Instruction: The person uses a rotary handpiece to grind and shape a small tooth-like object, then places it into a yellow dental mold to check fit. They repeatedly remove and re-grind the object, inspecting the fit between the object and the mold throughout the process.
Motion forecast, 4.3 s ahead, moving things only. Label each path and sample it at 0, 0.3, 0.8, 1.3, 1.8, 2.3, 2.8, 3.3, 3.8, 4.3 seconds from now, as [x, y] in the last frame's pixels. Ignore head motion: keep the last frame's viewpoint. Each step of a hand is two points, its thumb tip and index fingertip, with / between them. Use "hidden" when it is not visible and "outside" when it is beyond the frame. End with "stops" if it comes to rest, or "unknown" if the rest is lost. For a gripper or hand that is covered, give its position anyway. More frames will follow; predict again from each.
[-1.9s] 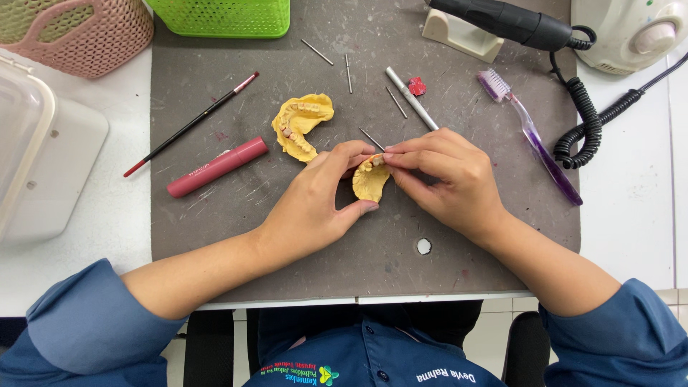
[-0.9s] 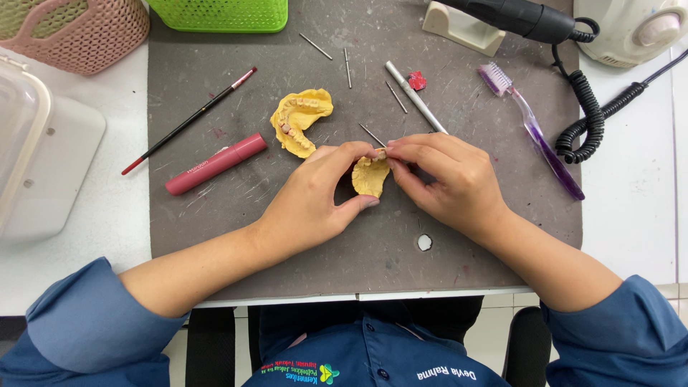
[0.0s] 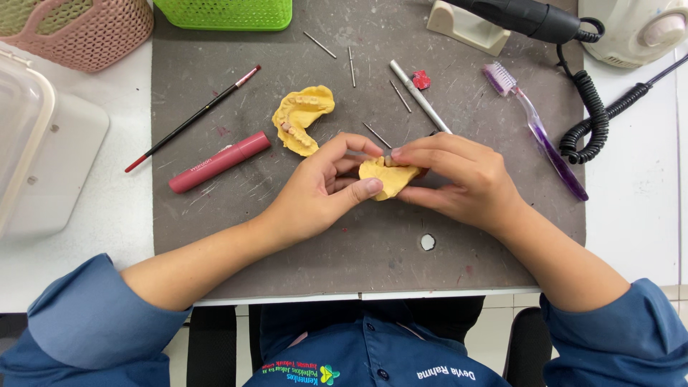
small yellow dental cast: [389, 180] [385, 189] [381, 196] [384, 200] [381, 199] [382, 197] stops
small tooth-like dental bridge: [390, 160] [392, 170] [392, 176] [391, 180] [394, 177] [395, 174] stops
left hand: [379, 187]/[383, 151] [386, 219]/[388, 162] [372, 220]/[390, 169] [370, 214]/[388, 173] [370, 209]/[389, 176] [369, 208]/[389, 171] [367, 206]/[386, 169] [368, 207]/[385, 170] [367, 207]/[386, 170] [366, 205]/[383, 152]
right hand: [397, 190]/[397, 152] [400, 196]/[403, 163] [402, 197]/[405, 168] [402, 202]/[406, 174] [401, 201]/[406, 170] [400, 196]/[410, 169] [399, 194]/[408, 167] [398, 194]/[407, 167] [400, 195]/[408, 168] [401, 190]/[412, 159]

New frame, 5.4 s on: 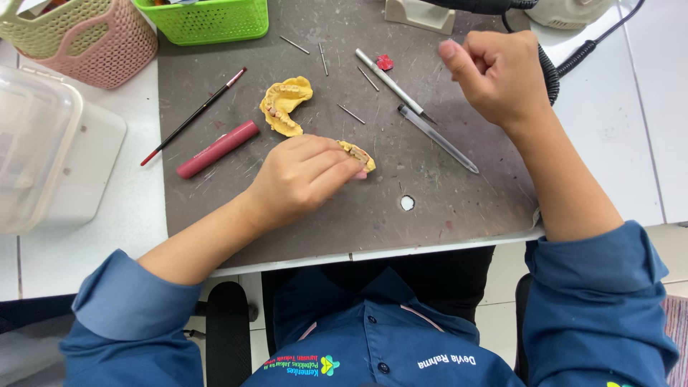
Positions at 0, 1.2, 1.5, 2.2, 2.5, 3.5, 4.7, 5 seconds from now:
small yellow dental cast: [356, 158] [354, 215] [354, 215] [354, 215] [368, 225] [369, 225] [363, 231] [363, 232]
small tooth-like dental bridge: [359, 155] [368, 212] [368, 212] [368, 212] [370, 225] hidden hidden hidden
red and blue articulating paper scrap: [385, 62] [385, 62] [385, 62] [385, 62] [385, 62] [384, 96] [379, 132] [386, 127]
left hand: [358, 178]/[362, 163] outside/[455, 381] outside outside [392, 258]/[359, 253] [363, 273]/[360, 268] [361, 280]/[352, 278] [359, 281]/[351, 279]
right hand: [440, 54]/[462, 75] outside/[460, 308] outside [396, 375]/[387, 369] [410, 168]/[403, 143] [398, 239]/[407, 229] [382, 294]/[382, 279] [383, 284]/[383, 270]

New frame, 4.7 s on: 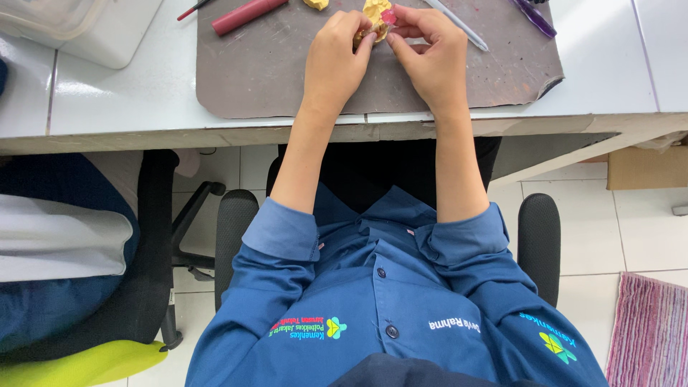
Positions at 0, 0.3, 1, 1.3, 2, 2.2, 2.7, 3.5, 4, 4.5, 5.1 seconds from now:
red and blue articulating paper scrap: [388, 17] [394, 13] [382, 21] [378, 21] [383, 22] [385, 24] [394, 36] [383, 20] [381, 17] [381, 20] [399, 38]
right hand: [393, 31]/[394, 7] [394, 20]/[394, 10] [383, 27]/[384, 20] [380, 28]/[380, 21] [387, 27]/[387, 27] [385, 28]/[386, 29] [393, 41]/[397, 44] [385, 20]/[386, 25] [383, 23]/[382, 23] [382, 24]/[384, 22] [398, 43]/[401, 44]

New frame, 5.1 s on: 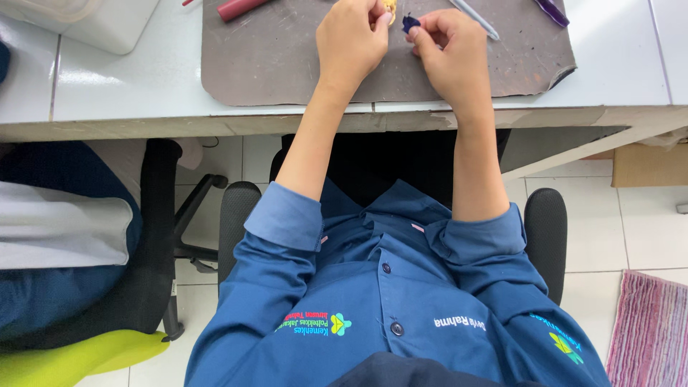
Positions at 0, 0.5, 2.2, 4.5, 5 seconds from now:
red and blue articulating paper scrap: [411, 24] [395, 1] hidden hidden hidden
right hand: [413, 27]/[415, 28] [400, 2]/outside [397, 20]/[403, 14] [399, 5]/[404, 3] unknown

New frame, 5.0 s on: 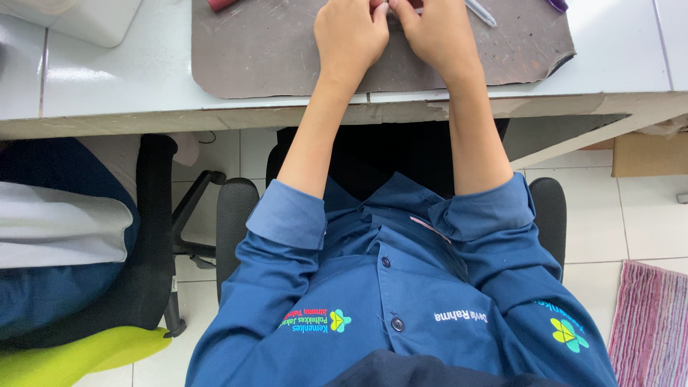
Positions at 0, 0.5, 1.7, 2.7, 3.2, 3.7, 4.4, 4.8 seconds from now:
left hand: [385, 3]/[377, 8] outside/[375, 1] outside outside outside outside outside outside

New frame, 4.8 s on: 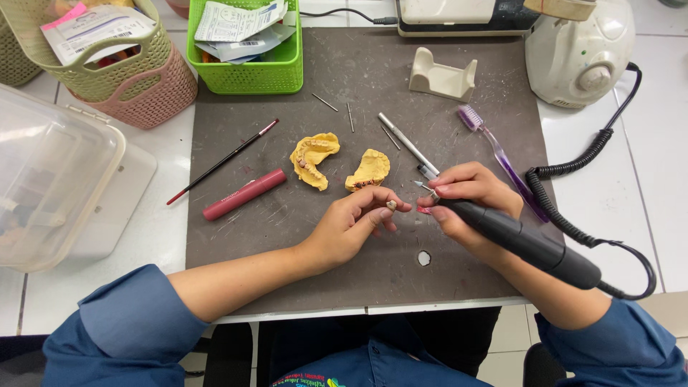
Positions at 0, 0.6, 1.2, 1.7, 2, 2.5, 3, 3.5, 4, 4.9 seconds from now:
black rotary handpiece: [516, 239] [491, 255] [487, 256] [488, 254] [496, 242] [486, 251] [487, 251] [488, 252] [481, 261] [489, 249]
right hand: [439, 206]/[441, 191] [410, 225]/[418, 212] [407, 226]/[416, 212] [407, 225]/[417, 212] [418, 220]/[427, 206] [407, 229]/[416, 214] [407, 230]/[415, 215] [409, 229]/[420, 215] [403, 233]/[413, 219] [414, 223]/[423, 209]

